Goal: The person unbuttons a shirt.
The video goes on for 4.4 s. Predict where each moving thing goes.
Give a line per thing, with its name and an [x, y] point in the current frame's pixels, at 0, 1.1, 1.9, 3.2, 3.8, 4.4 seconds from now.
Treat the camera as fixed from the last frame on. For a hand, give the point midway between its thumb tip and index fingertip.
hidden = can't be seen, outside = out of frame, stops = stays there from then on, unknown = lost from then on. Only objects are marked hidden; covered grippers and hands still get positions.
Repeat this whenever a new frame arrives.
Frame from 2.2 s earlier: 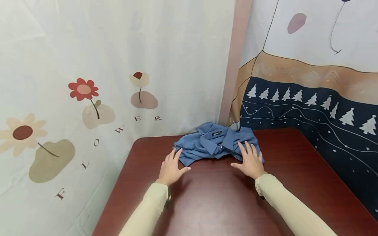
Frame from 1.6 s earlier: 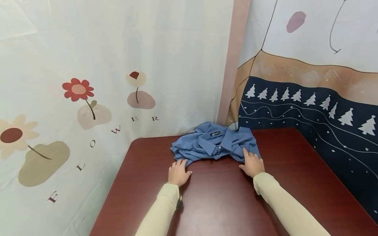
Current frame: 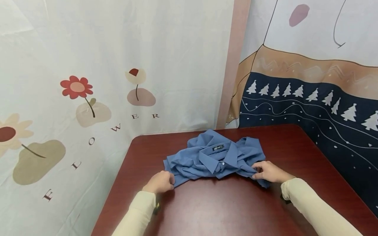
blue button-up shirt: [216, 159] [217, 160] [217, 163] [211, 153] [213, 152] [214, 151]
left hand: [167, 186] [186, 161] [179, 168] [178, 138] [184, 173] [181, 169]
right hand: [247, 174] [247, 158] [251, 165] [238, 133] [236, 170] [242, 168]

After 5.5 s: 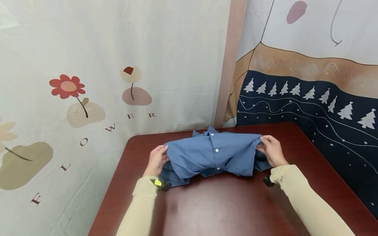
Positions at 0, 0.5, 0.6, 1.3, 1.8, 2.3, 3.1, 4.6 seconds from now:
blue button-up shirt: [214, 153] [216, 157] [215, 157] [216, 155] [216, 149] [219, 155] [220, 175] [217, 165]
left hand: [162, 147] [169, 161] [173, 167] [185, 174] [176, 162] [166, 149] [172, 172] unknown
right hand: [254, 138] [254, 152] [253, 158] [247, 173] [245, 158] [255, 141] [255, 162] [232, 174]

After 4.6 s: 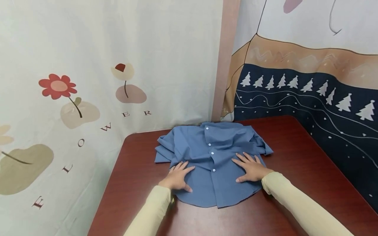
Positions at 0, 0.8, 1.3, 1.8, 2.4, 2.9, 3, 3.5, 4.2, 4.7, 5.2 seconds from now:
blue button-up shirt: [214, 161] [213, 159] [213, 160] [213, 160] [211, 157] [211, 153] [211, 157] [212, 158] [212, 162] [213, 168] [214, 168]
right hand: [229, 170] [233, 159] [263, 168] [258, 165] [252, 148] [260, 161] [261, 169] [251, 158] [234, 180] [236, 188] [227, 173]

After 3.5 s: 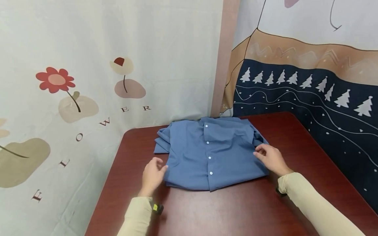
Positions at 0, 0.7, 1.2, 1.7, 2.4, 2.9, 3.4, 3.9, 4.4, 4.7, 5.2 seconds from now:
blue button-up shirt: [211, 154] [211, 157] [212, 163] [213, 164] [214, 175] [214, 175] [214, 175] [215, 175] [220, 174] stops
left hand: [161, 166] [191, 185] [189, 188] [192, 176] [190, 189] [149, 157] [155, 165] [152, 162] [127, 154] [129, 159] [179, 145]
right hand: [250, 153] [233, 176] [235, 184] [226, 169] [232, 185] [267, 139] [266, 142] [279, 123] [289, 143] [285, 138] [242, 145]

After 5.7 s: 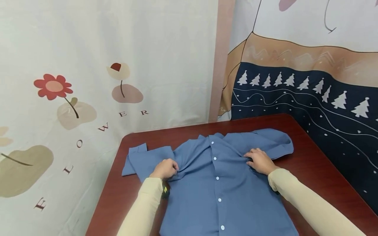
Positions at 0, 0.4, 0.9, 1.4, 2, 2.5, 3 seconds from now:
left hand: [171, 172] [173, 166] [183, 148] [177, 143] [181, 170] [188, 159] [188, 156]
right hand: [241, 161] [237, 159] [228, 144] [236, 136] [238, 165] [226, 160] [223, 153]

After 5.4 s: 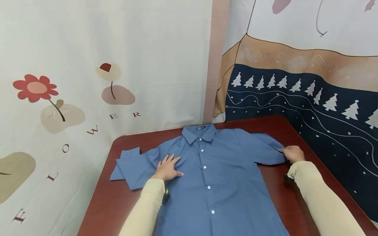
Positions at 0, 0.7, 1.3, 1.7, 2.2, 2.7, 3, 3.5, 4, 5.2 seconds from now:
right hand: [277, 152] [287, 145] [298, 144] [289, 151] [288, 161] [277, 129] [276, 119] [295, 145] [296, 144] [272, 156]

